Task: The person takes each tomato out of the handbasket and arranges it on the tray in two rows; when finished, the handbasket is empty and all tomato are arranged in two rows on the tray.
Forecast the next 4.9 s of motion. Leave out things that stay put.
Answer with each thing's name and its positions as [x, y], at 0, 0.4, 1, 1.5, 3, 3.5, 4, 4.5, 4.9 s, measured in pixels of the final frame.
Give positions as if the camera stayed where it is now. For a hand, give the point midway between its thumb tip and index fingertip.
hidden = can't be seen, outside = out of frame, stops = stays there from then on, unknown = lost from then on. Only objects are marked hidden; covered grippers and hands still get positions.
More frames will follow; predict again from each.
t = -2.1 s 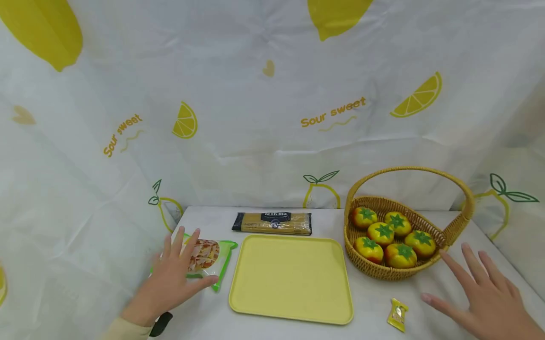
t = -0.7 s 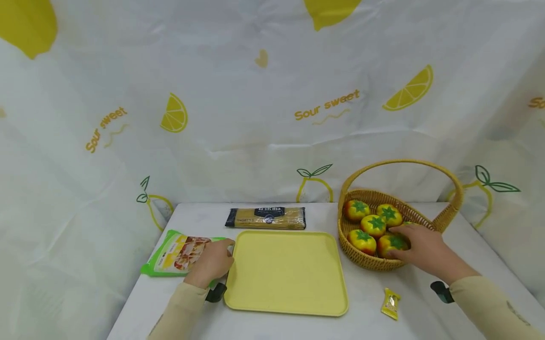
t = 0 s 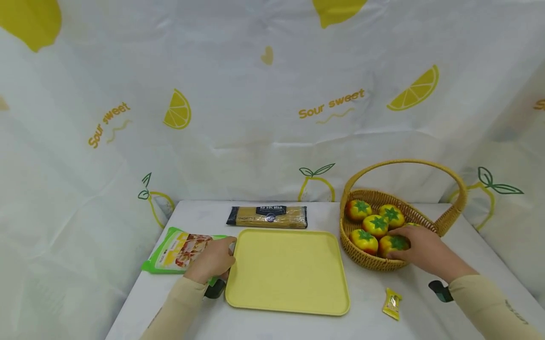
yellow-red tomato: [393, 246] [395, 241] [351, 229] [291, 237] [256, 246] stops
right hand: [396, 246] [398, 238] [349, 227] [291, 235] [256, 243] [257, 241] [270, 237] [354, 238] [410, 232]

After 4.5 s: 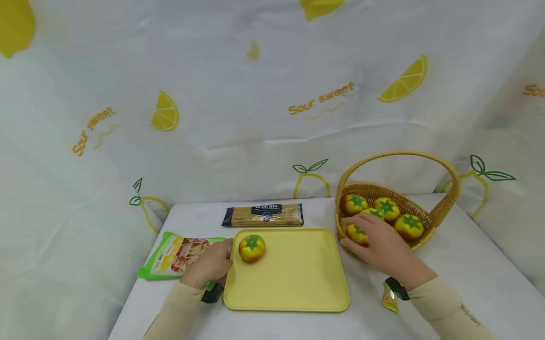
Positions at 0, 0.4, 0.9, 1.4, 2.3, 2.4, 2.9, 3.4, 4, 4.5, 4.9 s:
yellow-red tomato: [409, 228] [409, 228] [406, 227] [404, 226] [383, 225] [373, 224] [324, 229] [291, 239] [285, 245] stops
right hand: [349, 234] [405, 225] [410, 226] [411, 228] [382, 224] [372, 223] [324, 228] [291, 237] [285, 244] stops

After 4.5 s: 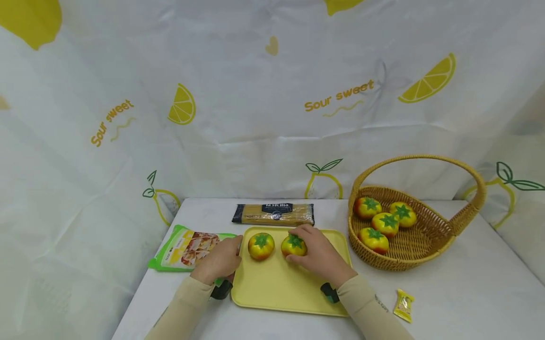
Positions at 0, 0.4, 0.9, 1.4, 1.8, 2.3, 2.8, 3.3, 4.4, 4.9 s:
yellow-red tomato: [374, 241] [374, 241] [374, 241] [374, 241] [374, 241] [373, 237] [373, 238] [378, 230] [328, 244] [326, 248]
right hand: [294, 246] [294, 247] [296, 244] [342, 231] [371, 231] [377, 236] [378, 238] [381, 230] [334, 247] [332, 248]

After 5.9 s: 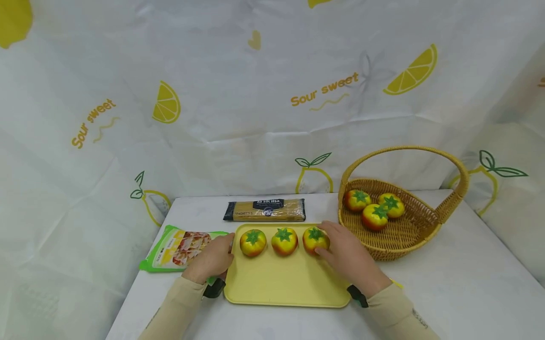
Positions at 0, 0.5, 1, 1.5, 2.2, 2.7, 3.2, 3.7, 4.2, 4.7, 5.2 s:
yellow-red tomato: [374, 217] [374, 217] [375, 217] [376, 219] [350, 222] [286, 247] [254, 270] [251, 277] stops
right hand: [325, 238] [382, 222] [379, 217] [378, 219] [351, 222] [286, 247] [254, 272] [250, 280] [249, 280] [250, 278] [251, 274]

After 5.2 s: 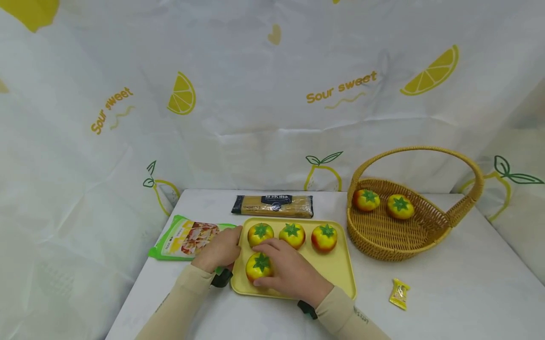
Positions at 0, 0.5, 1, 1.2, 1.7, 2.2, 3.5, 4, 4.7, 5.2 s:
yellow-red tomato: [400, 207] [400, 207] [400, 207] [400, 207] [401, 207] [400, 206] [397, 222] [351, 235] [301, 258] [295, 266]
right hand: [259, 267] [280, 257] [377, 228] [403, 220] [407, 209] [405, 208] [398, 221] [352, 235] [302, 259] [296, 268]

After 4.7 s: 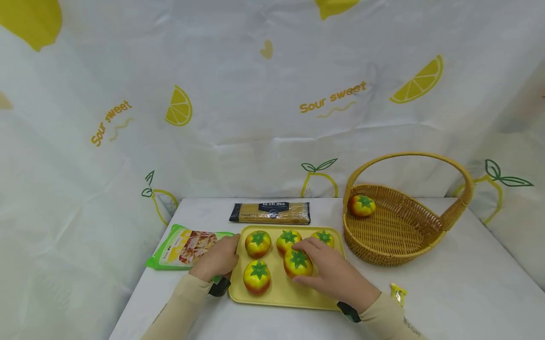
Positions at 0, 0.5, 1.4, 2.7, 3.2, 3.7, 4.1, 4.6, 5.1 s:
yellow-red tomato: [298, 263] [293, 272] [292, 275] stops
right hand: [299, 265] [293, 274] [292, 277] [316, 252] [365, 213] [373, 200] stops

